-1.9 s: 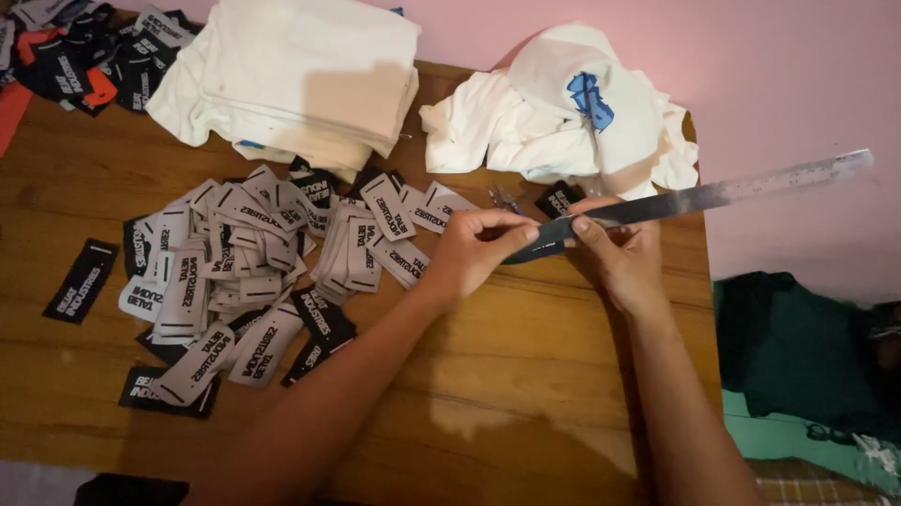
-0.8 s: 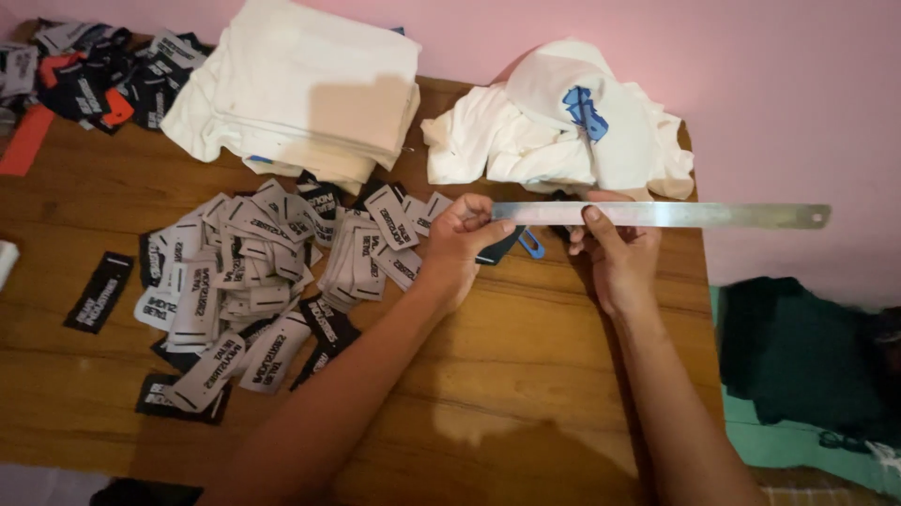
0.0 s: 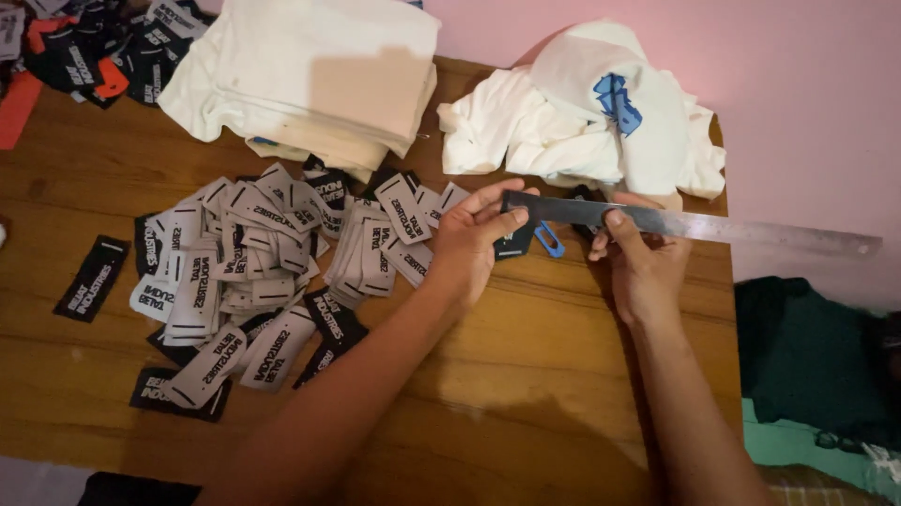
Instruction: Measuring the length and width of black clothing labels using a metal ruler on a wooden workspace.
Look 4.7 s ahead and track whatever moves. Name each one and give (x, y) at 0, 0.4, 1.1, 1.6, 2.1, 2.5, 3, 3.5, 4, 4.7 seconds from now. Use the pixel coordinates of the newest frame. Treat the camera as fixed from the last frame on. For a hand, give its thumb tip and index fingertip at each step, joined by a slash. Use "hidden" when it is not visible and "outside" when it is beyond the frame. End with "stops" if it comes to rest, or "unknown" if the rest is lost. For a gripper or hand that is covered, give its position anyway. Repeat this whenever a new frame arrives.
black clothing label: (515, 229) (520, 230) (520, 232) (519, 232) (520, 233) (522, 237) (526, 236) (536, 230) (539, 217) (545, 227)
left hand: (529, 213)/(518, 182) (527, 217)/(518, 190) (527, 207)/(520, 186) (522, 211)/(515, 190) (524, 210)/(517, 188) (530, 219)/(525, 198) (535, 219)/(519, 196) (537, 224)/(520, 201) (531, 217)/(520, 207) (484, 175)/(558, 195)
right hand: (609, 213)/(617, 196) (607, 209)/(613, 195) (603, 209)/(605, 195) (603, 211)/(605, 199) (604, 210)/(606, 198) (604, 210)/(606, 199) (606, 212)/(610, 203) (608, 210)/(612, 200) (641, 205)/(640, 203) (611, 215)/(610, 205)

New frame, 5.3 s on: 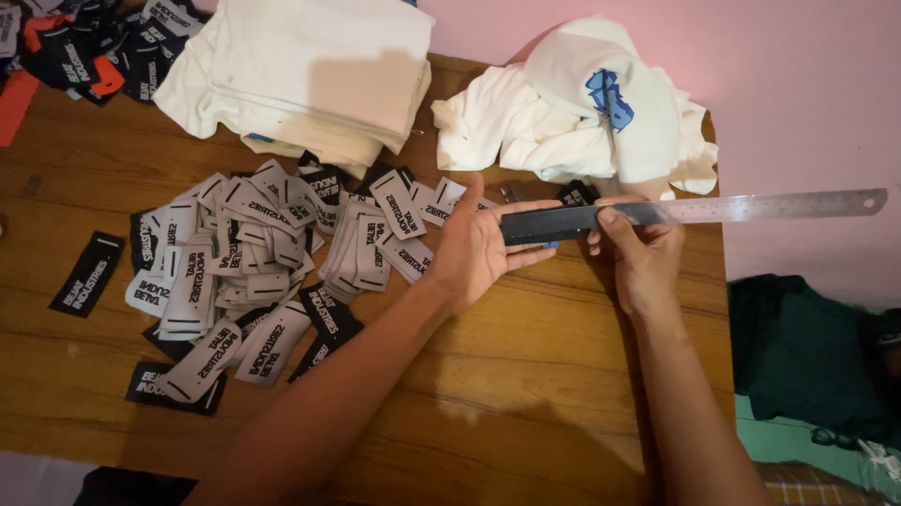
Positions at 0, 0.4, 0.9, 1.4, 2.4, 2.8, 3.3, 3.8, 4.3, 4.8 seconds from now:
metal ruler: (690, 211) (692, 210) (695, 212) (693, 211) (656, 187) (553, 250) (505, 272) stops
black clothing label: (546, 229) (546, 230) (544, 230) (543, 229) (517, 206) (523, 214) (540, 225) (559, 212) (563, 212) (563, 219)
left hand: (469, 169)/(557, 203) (467, 168)/(557, 204) (468, 169)/(555, 204) (467, 168)/(555, 204) (501, 191)/(516, 186) (525, 191)/(539, 186) (527, 208)/(538, 200) (539, 217)/(534, 206) (530, 208)/(536, 226) (542, 220)/(544, 211)
right hand: (599, 209)/(598, 203) (603, 207)/(602, 200) (601, 203)/(597, 196) (602, 207)/(600, 196) (597, 248)/(581, 215) (519, 291)/(506, 263) (555, 257)/(525, 260) (562, 218)/(564, 241) (582, 216)/(579, 207) (585, 223)/(577, 213)

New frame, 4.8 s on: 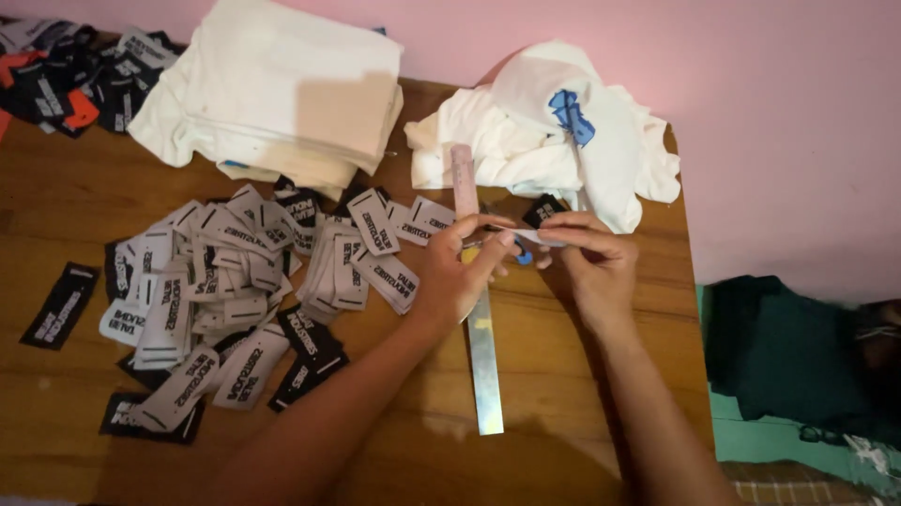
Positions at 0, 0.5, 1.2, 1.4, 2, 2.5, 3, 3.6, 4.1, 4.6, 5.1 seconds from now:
metal ruler: (477, 292) (477, 292) (477, 292) (477, 292) (477, 292) (477, 292) (477, 292) (477, 292) (544, 232) (565, 207) (788, 47)
black clothing label: (527, 236) (522, 236) (538, 238) (532, 234) (564, 224) (565, 223) (564, 221) (572, 220) stops
black clothing label: hidden hidden hidden hidden hidden hidden hidden hidden hidden (419, 223) (532, 154)
left hand: (511, 237)/(513, 228) (504, 237)/(514, 223) (526, 245)/(514, 224) (502, 227)/(501, 238) (498, 227)/(503, 240) (492, 221)/(502, 237) (479, 209)/(496, 223) (510, 233)/(530, 229) (437, 202)/(457, 199) (462, 247)/(458, 227) (536, 126)/(527, 102)
right hand: (554, 238)/(546, 229) (550, 230)/(537, 234) (546, 234)/(542, 220) (550, 229)/(553, 219) (595, 225)/(587, 215) (594, 221)/(582, 211) (583, 226)/(586, 217) (526, 263)/(524, 268) (544, 284)/(556, 282) (553, 244)/(555, 255) (660, 132)/(665, 140)

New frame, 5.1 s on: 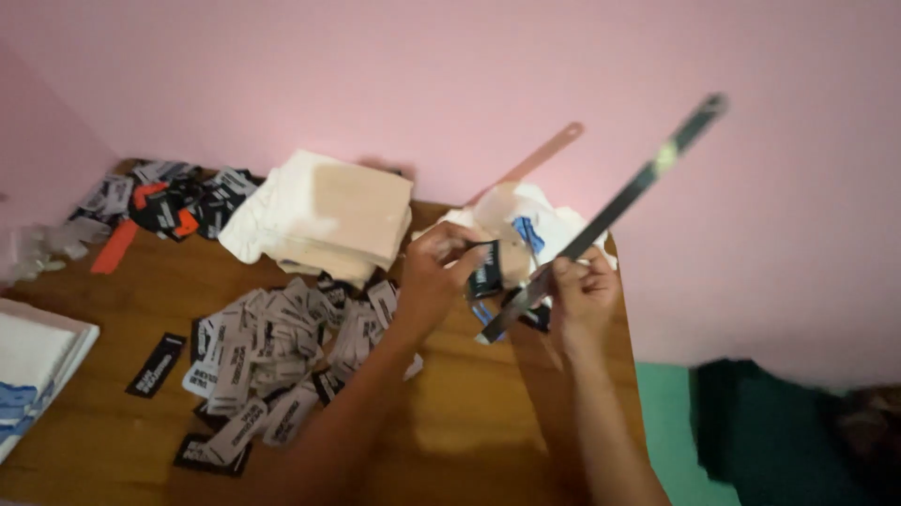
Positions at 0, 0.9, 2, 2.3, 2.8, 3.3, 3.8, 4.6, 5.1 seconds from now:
metal ruler: (602, 222) (639, 164) (635, 147) (633, 151) (641, 152) (637, 149) (641, 151) (632, 151) (633, 150)
black clothing label: (484, 268) (499, 151) (526, 158) (529, 163) (535, 166) (531, 162) (532, 167) (517, 174) (524, 158)
left hand: (486, 253)/(480, 240) (484, 150)/(483, 153) (522, 154)/(528, 138) (524, 160)/(529, 140) (529, 160)/(529, 141) (521, 153)/(531, 137) (525, 160)/(528, 143) (514, 152)/(516, 140) (518, 153)/(516, 137)
right hand: (556, 257)/(563, 260) (605, 153)/(616, 167) (630, 140)/(638, 161) (628, 144)/(635, 164) (637, 145)/(646, 165) (637, 146)/(645, 166) (638, 147)/(646, 166) (630, 147)/(639, 162) (629, 147)/(639, 164)

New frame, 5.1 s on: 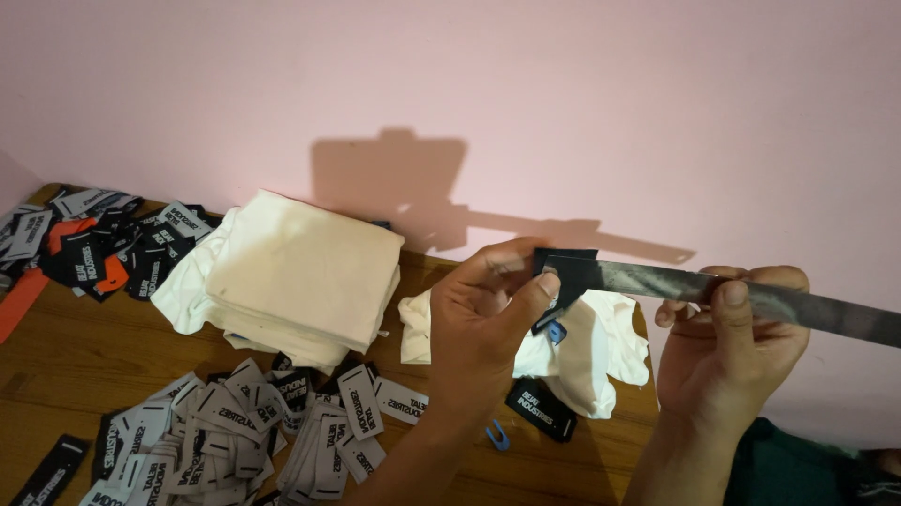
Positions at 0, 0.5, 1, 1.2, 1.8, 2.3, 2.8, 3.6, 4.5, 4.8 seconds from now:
metal ruler: (742, 297) (743, 296) (734, 295) (724, 294) (734, 296) (732, 295) (729, 304) (743, 302) (732, 303) (732, 303)
black clothing label: (563, 284) (578, 275) (584, 262) (590, 266) (592, 290) (594, 295) (592, 300) (591, 290) (585, 289) (583, 289)
left hand: (554, 278)/(551, 246) (556, 286)/(535, 287) (555, 286)/(560, 265) (559, 288)/(561, 268) (570, 319)/(609, 271) (560, 306)/(608, 277) (555, 300)/(599, 281) (544, 276)/(568, 253) (536, 272)/(561, 251) (535, 273)/(560, 251)
right hand: (727, 280)/(734, 299) (729, 281)/(734, 294) (719, 281)/(732, 291) (713, 281)/(726, 289) (718, 283)/(733, 294) (716, 282)/(724, 293) (669, 303)/(689, 264) (671, 289)/(699, 257) (665, 291)/(709, 238) (662, 291)/(706, 229)

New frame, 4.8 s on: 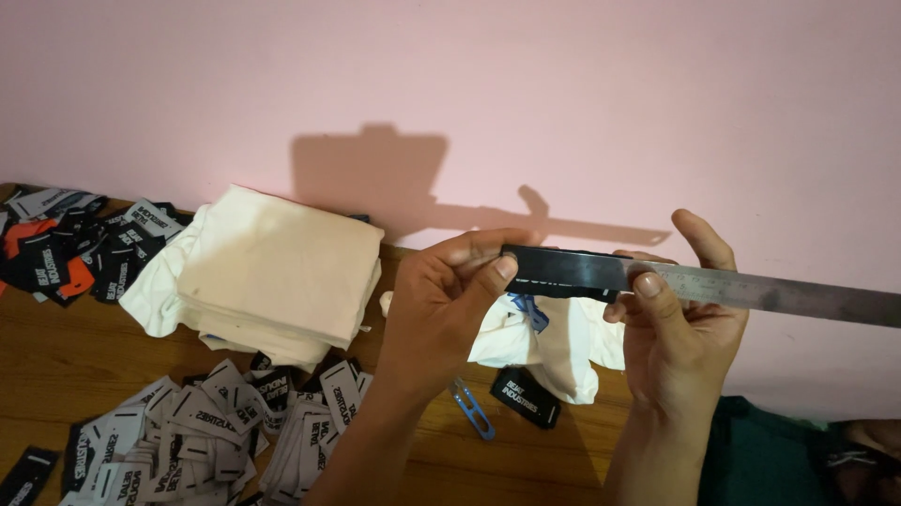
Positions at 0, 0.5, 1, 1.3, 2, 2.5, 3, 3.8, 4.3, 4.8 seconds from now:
metal ruler: (708, 285) (709, 286) (704, 285) (702, 284) (699, 283) (695, 284) (679, 301) (720, 301) (715, 299) (700, 291)
black clothing label: (563, 277) (563, 277) (560, 276) (557, 275) (556, 276) (554, 277) (540, 307) (537, 286) (536, 280) (523, 279)
left hand: (514, 261)/(538, 239) (514, 262)/(537, 244) (511, 262)/(531, 225) (511, 260)/(527, 217) (509, 259)/(526, 215) (507, 260)/(521, 215) (538, 309)/(544, 298) (519, 283)/(525, 254) (523, 281)/(527, 249) (529, 271)/(537, 259)
right hand: (641, 276)/(682, 213) (640, 278)/(688, 212) (638, 279)/(684, 213) (638, 277)/(683, 217) (636, 275)/(679, 220) (635, 278)/(677, 224) (571, 309)/(589, 264) (622, 288)/(641, 274) (627, 284)/(640, 272) (643, 276)/(662, 268)

